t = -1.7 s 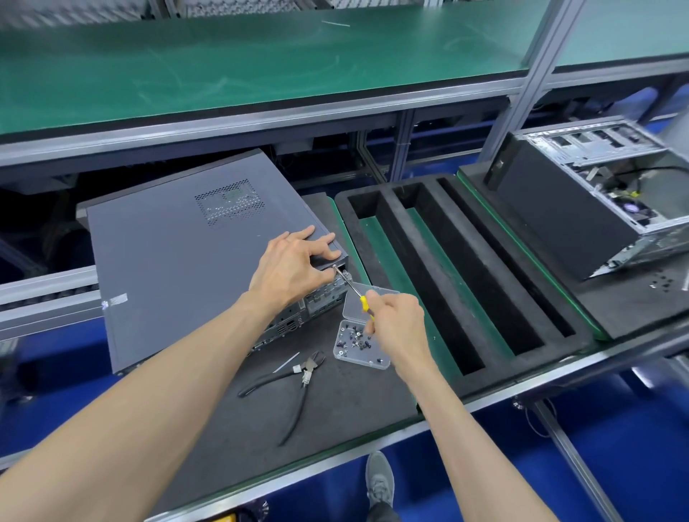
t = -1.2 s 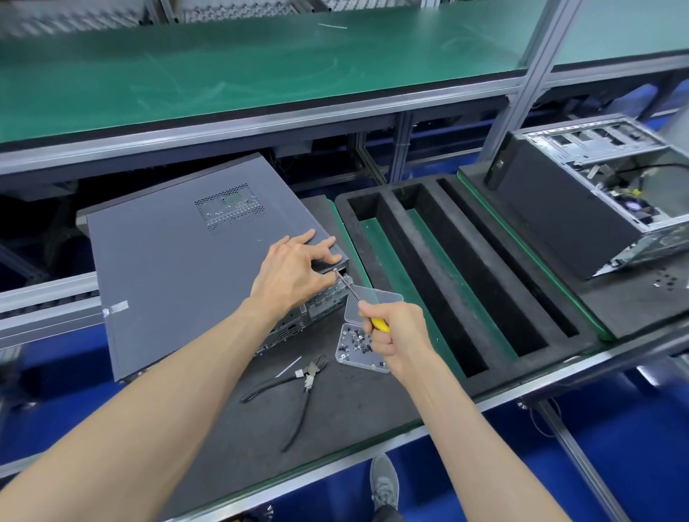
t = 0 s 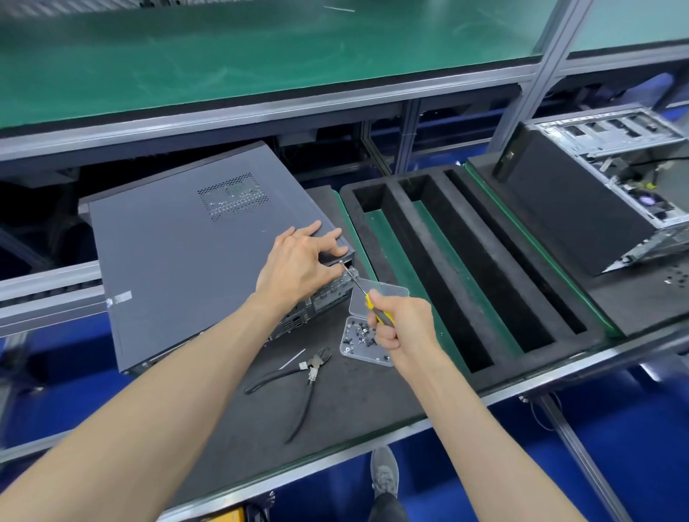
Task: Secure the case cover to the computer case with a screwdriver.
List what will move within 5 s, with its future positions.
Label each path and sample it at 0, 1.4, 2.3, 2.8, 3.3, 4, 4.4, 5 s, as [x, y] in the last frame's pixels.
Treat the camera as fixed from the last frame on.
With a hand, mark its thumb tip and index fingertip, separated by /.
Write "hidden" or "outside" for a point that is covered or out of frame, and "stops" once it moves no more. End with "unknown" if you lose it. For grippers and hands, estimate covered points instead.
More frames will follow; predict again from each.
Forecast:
closed gray computer case: [209, 252] [209, 252] [226, 247] [220, 249] [240, 245] [238, 253] stops
yellow-handled screwdriver: [371, 305] [375, 305] [382, 231] [345, 231] [370, 245] [364, 347] [367, 331] [381, 297]
left hand: [337, 267]/[343, 250] [337, 264]/[343, 250] [232, 248]/[205, 241] [173, 269]/[120, 288] [186, 266]/[160, 246] [284, 388]/[278, 369] [321, 318]/[323, 319] [306, 288]/[318, 325]
right hand: [370, 296]/[373, 309] [369, 291]/[372, 306] [368, 236]/[370, 242] [331, 238]/[335, 236] [355, 251]/[354, 248] [349, 348]/[347, 357] [351, 333]/[345, 317] [366, 295]/[360, 281]

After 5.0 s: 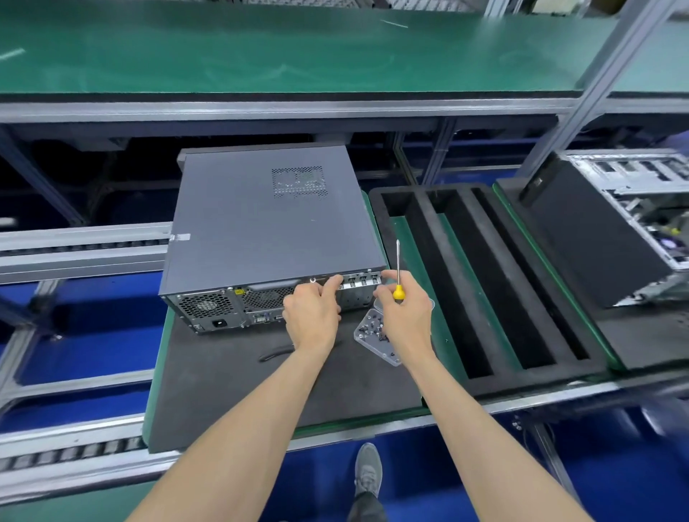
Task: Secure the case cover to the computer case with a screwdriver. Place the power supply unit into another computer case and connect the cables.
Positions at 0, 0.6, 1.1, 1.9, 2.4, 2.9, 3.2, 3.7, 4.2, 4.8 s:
yellow-handled screwdriver: [398, 291] [400, 303] [364, 341] [323, 353] [241, 395] [216, 431] [227, 455] [225, 455] [229, 442] [313, 373]
black-handled cutting pliers: [277, 354] [277, 354] [318, 355] [320, 342] [233, 394] [199, 432] [210, 461] [209, 455] [210, 439] [290, 376]
left hand: [331, 271]/[337, 306] [320, 323]/[321, 338] [324, 376]/[293, 339] [306, 358]/[317, 357] [220, 419]/[230, 403] [163, 516]/[163, 493] [208, 498]/[177, 493] [211, 492]/[179, 486] [188, 462]/[179, 456] [264, 361]/[266, 361]
right hand: [384, 286]/[381, 273] [392, 304]/[384, 289] [359, 346]/[349, 342] [304, 343]/[307, 359] [217, 419]/[241, 409] [217, 449]/[226, 442] [215, 486]/[240, 455] [215, 480]/[239, 451] [218, 464]/[243, 442] [291, 377]/[313, 381]

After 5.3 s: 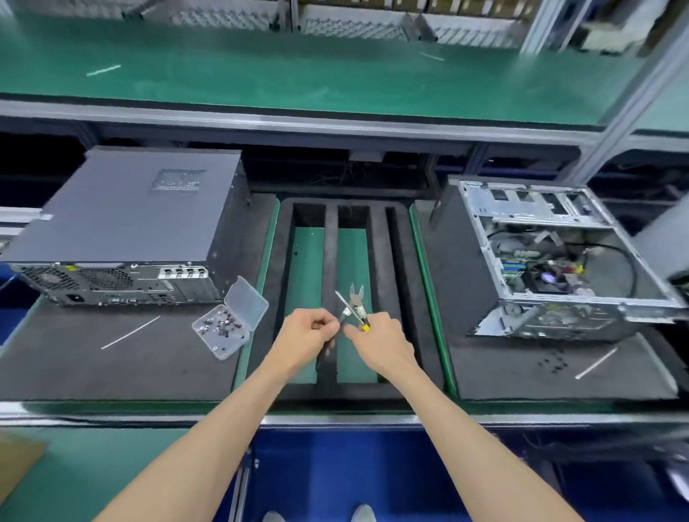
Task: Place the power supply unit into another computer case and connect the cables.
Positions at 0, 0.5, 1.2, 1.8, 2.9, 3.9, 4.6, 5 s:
yellow-handled screwdriver: [365, 326] [392, 344] [419, 360] [412, 356] [361, 352] stops
black-handled cutting pliers: [348, 313] [369, 333] [338, 355] [288, 354] [227, 366] stops
open computer case with motherboard: [549, 258] [549, 258] [549, 258] [549, 258] [224, 239] [276, 238] [287, 241] [287, 241]
gray power supply unit with cables: hidden [537, 344] [537, 344] [537, 344] [537, 344] [537, 344] [520, 339] [521, 342]
left hand: [333, 324]/[339, 335] [366, 349]/[359, 356] [323, 374]/[317, 384] [294, 366]/[291, 378] [254, 286]/[243, 307] [393, 256]/[399, 248] [413, 265]/[412, 253] [414, 267]/[412, 256]
right hand: [346, 324]/[363, 340] [384, 342]/[392, 356] [417, 361]/[412, 362] [414, 354]/[412, 347] [284, 289]/[303, 302] [416, 274]/[419, 266] [493, 329]/[533, 311] [488, 332]/[519, 306]

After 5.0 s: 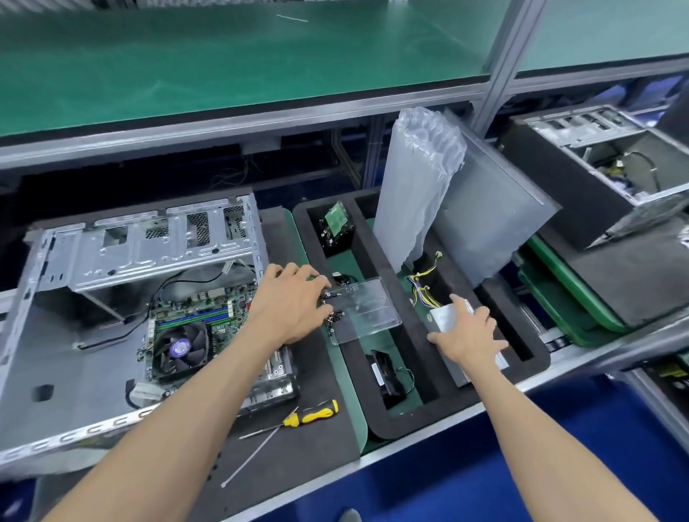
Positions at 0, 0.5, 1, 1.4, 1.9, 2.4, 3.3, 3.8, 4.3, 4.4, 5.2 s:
gray power supply unit with cables: [465, 340] [479, 318] [365, 241] [76, 294] outside outside [54, 343] [48, 365] [23, 374] stops
left hand: [330, 298]/[326, 280] [329, 303]/[325, 285] [308, 264]/[318, 258] [79, 274]/[118, 266] outside [47, 330]/outside [97, 350]/[15, 347] [31, 337]/outside [18, 344]/[17, 334] [25, 343]/[17, 331] [73, 357]/outside
right hand: [430, 336]/[454, 296] [449, 302]/[479, 256] [351, 207]/[400, 141] [122, 255]/[165, 221] [98, 220]/[101, 216] [103, 314]/[94, 297] [127, 306]/[137, 316] [59, 311]/[116, 307] [61, 335]/[71, 318] [47, 327]/[75, 318] [53, 313]/[73, 320]

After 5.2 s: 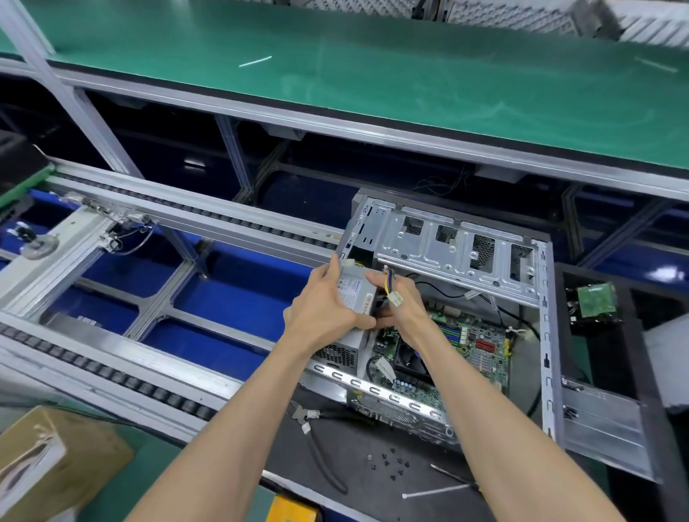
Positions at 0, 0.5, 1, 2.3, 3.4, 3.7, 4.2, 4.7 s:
gray power supply unit with cables: [349, 314] [353, 310] [350, 323] [342, 322] [340, 329] [343, 331] [339, 330] [345, 328]
left hand: [378, 320]/[335, 250] [375, 331]/[351, 269] [351, 292]/[354, 261] [321, 366]/[311, 345] [329, 379]/[304, 339] [329, 384]/[307, 340] [331, 377]/[304, 339] [343, 333]/[342, 301]
right hand: [366, 272]/[363, 280] [361, 270]/[352, 285] [363, 276]/[363, 287] [344, 274]/[345, 288] [343, 287]/[342, 309] [346, 277]/[349, 306] [345, 283]/[342, 312] [373, 290]/[370, 305]

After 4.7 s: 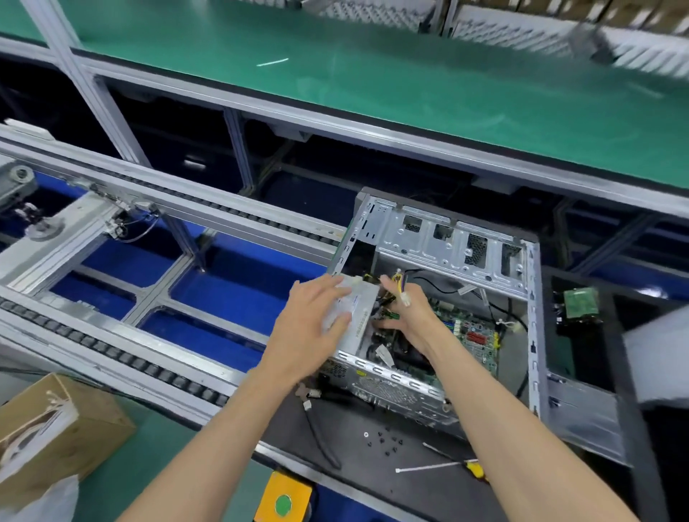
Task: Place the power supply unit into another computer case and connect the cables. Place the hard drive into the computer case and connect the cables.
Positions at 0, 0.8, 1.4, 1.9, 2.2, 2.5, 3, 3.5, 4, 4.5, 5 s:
hard drive with green circuit board: [579, 307] [579, 307] [579, 307] [582, 303] [578, 301] [569, 292] [625, 296] [629, 334] [577, 340] [565, 345] [529, 276]
small black cooling fan: hidden hidden [553, 497] [553, 497] [553, 497] [553, 497] [553, 497] [553, 497] [559, 496] [567, 487] [558, 341]
left hand: [349, 311]/[350, 283] [498, 309]/[500, 306] [587, 333]/[581, 325] [569, 321]/[568, 310] [567, 320]/[563, 311] [566, 319]/[559, 311] [604, 304]/[582, 271] [658, 335]/[637, 318] [611, 343]/[565, 314] [598, 349]/[551, 319] [548, 279]/[516, 267]
right hand: [377, 277]/[373, 290] [505, 329]/[486, 323] [616, 361]/[616, 343] [578, 324]/[604, 309] [588, 313]/[611, 307] [569, 302]/[579, 305] [658, 314]/[657, 310] [678, 366]/[660, 362] [586, 510]/outside [614, 505]/[610, 504] [632, 368]/[633, 369]

